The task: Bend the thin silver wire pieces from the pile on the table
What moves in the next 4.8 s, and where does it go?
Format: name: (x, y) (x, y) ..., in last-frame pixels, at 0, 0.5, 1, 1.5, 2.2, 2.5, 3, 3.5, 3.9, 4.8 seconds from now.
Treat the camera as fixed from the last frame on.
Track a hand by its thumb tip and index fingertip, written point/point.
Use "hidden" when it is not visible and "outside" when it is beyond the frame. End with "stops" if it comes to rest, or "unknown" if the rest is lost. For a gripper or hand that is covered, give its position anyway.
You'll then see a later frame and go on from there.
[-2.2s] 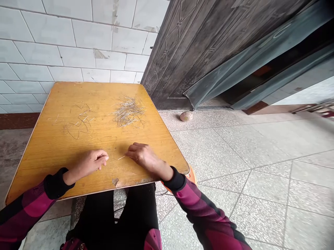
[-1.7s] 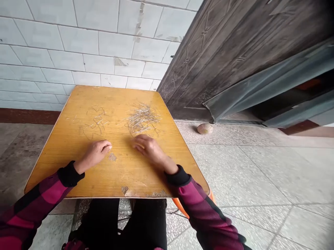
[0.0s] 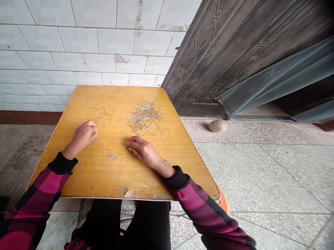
thin silver wire piece: (97, 129) (108, 142) (132, 158) (126, 152) (122, 160) (117, 160) (128, 153) (136, 152) (124, 153) (120, 158)
left hand: (95, 133)/(96, 137) (106, 140)/(105, 142) (119, 152)/(125, 148) (120, 153)/(123, 154) (116, 153)/(114, 159) (122, 153)/(118, 163) (120, 155)/(116, 161) (116, 153)/(112, 159) (123, 154)/(118, 161) (115, 145)/(114, 150)
right hand: (130, 149)/(125, 146) (128, 148)/(125, 143) (133, 141)/(131, 143) (131, 147)/(128, 151) (120, 164)/(119, 154) (126, 155)/(121, 152) (141, 149)/(136, 152) (162, 148)/(160, 153) (129, 155)/(126, 149) (128, 157)/(128, 163)

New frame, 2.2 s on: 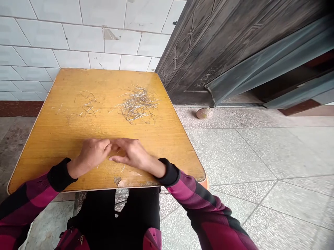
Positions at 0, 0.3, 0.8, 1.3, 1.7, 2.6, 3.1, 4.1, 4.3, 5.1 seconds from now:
thin silver wire piece: (114, 150) (108, 151) (120, 142) (128, 141) (115, 143) (111, 148) (115, 146) (108, 133) (106, 137) (106, 148)
left hand: (107, 144)/(105, 150) (114, 143)/(110, 154) (111, 145)/(107, 152) (107, 144)/(103, 150) (115, 145)/(110, 152) (105, 135)/(105, 141) (114, 149)/(112, 152) (99, 129)/(100, 128) (98, 129)/(99, 127) (108, 137)/(107, 137)
right hand: (112, 155)/(110, 145) (117, 145)/(112, 142) (133, 138)/(129, 142) (155, 136)/(153, 141) (121, 145)/(118, 139) (120, 147)/(120, 153) (116, 148)/(115, 153) (120, 149)/(111, 139) unknown

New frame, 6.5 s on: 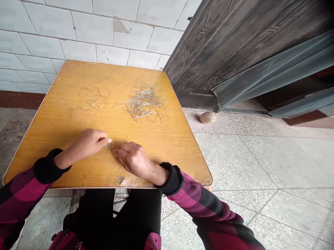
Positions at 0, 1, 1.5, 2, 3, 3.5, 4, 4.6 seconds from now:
thin silver wire piece: (122, 138) (122, 132) (119, 130) (121, 142) (124, 138) (123, 144) stops
left hand: (110, 138)/(106, 144) (112, 146)/(106, 152) (111, 146)/(104, 152) (112, 144)/(108, 146) (116, 144)/(114, 137) (118, 146)/(110, 151) (117, 143)/(110, 150) (114, 143)/(114, 141)
right hand: (115, 154)/(114, 154) (127, 148)/(127, 153) (136, 140)/(137, 143) (133, 131)/(132, 132) (133, 150)/(133, 154) (132, 148)/(131, 150) (130, 147)/(127, 148) (137, 133)/(136, 134)

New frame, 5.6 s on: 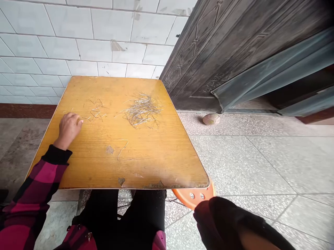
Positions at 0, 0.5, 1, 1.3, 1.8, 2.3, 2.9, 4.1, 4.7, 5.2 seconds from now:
thin silver wire piece: hidden (82, 119) (79, 117) (76, 115) (86, 116) (95, 119) (112, 129) (118, 152) (120, 148) (127, 143)
left hand: (82, 121)/(82, 121) (79, 120)/(77, 121) (76, 120)/(76, 123) (75, 115)/(76, 115) (83, 120)/(84, 118) (88, 123)/(89, 124) (104, 140)/(102, 142) (111, 144)/(113, 153) (113, 151)/(110, 157) (110, 149)/(103, 155)

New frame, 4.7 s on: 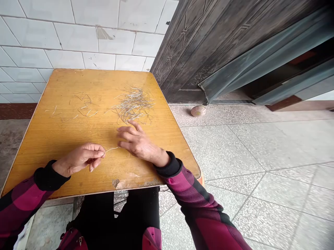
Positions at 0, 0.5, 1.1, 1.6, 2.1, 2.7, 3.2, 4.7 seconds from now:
thin silver wire piece: (112, 149) (119, 142) (112, 134) (109, 147) (111, 153) (114, 154) (121, 150) (111, 146)
left hand: (104, 153)/(102, 159) (100, 151)/(93, 157) (98, 141)/(94, 147) (105, 149)/(104, 155) (107, 154)/(103, 161) (107, 156)/(96, 166) (100, 154)/(95, 160) (103, 151)/(103, 156)
right hand: (123, 142)/(121, 145) (135, 137)/(138, 142) (158, 118)/(153, 116) (118, 148)/(112, 145) (117, 153)/(114, 154) (123, 152)/(120, 156) (140, 145)/(137, 148) (120, 145)/(115, 145)

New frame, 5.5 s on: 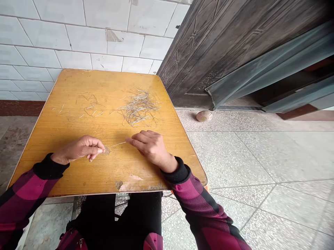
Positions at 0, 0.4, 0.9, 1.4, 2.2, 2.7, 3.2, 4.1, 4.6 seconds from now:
thin silver wire piece: (117, 144) (116, 146) (114, 147) (113, 145) (109, 136) (103, 138) (105, 147) (109, 158) (110, 154)
left hand: (103, 152)/(102, 156) (111, 147)/(114, 152) (111, 149)/(110, 154) (112, 147)/(110, 151) (100, 133)/(99, 134) (91, 127)/(92, 127) (104, 132)/(102, 132) (118, 147)/(116, 149) (116, 145)/(115, 148)
right hand: (134, 141)/(126, 141) (124, 146)/(118, 145) (123, 146)/(117, 144) (123, 145)/(117, 143) (120, 146)/(115, 145) (115, 155)/(109, 150) (110, 167)/(103, 163) (108, 173)/(100, 171) (110, 169)/(105, 168)

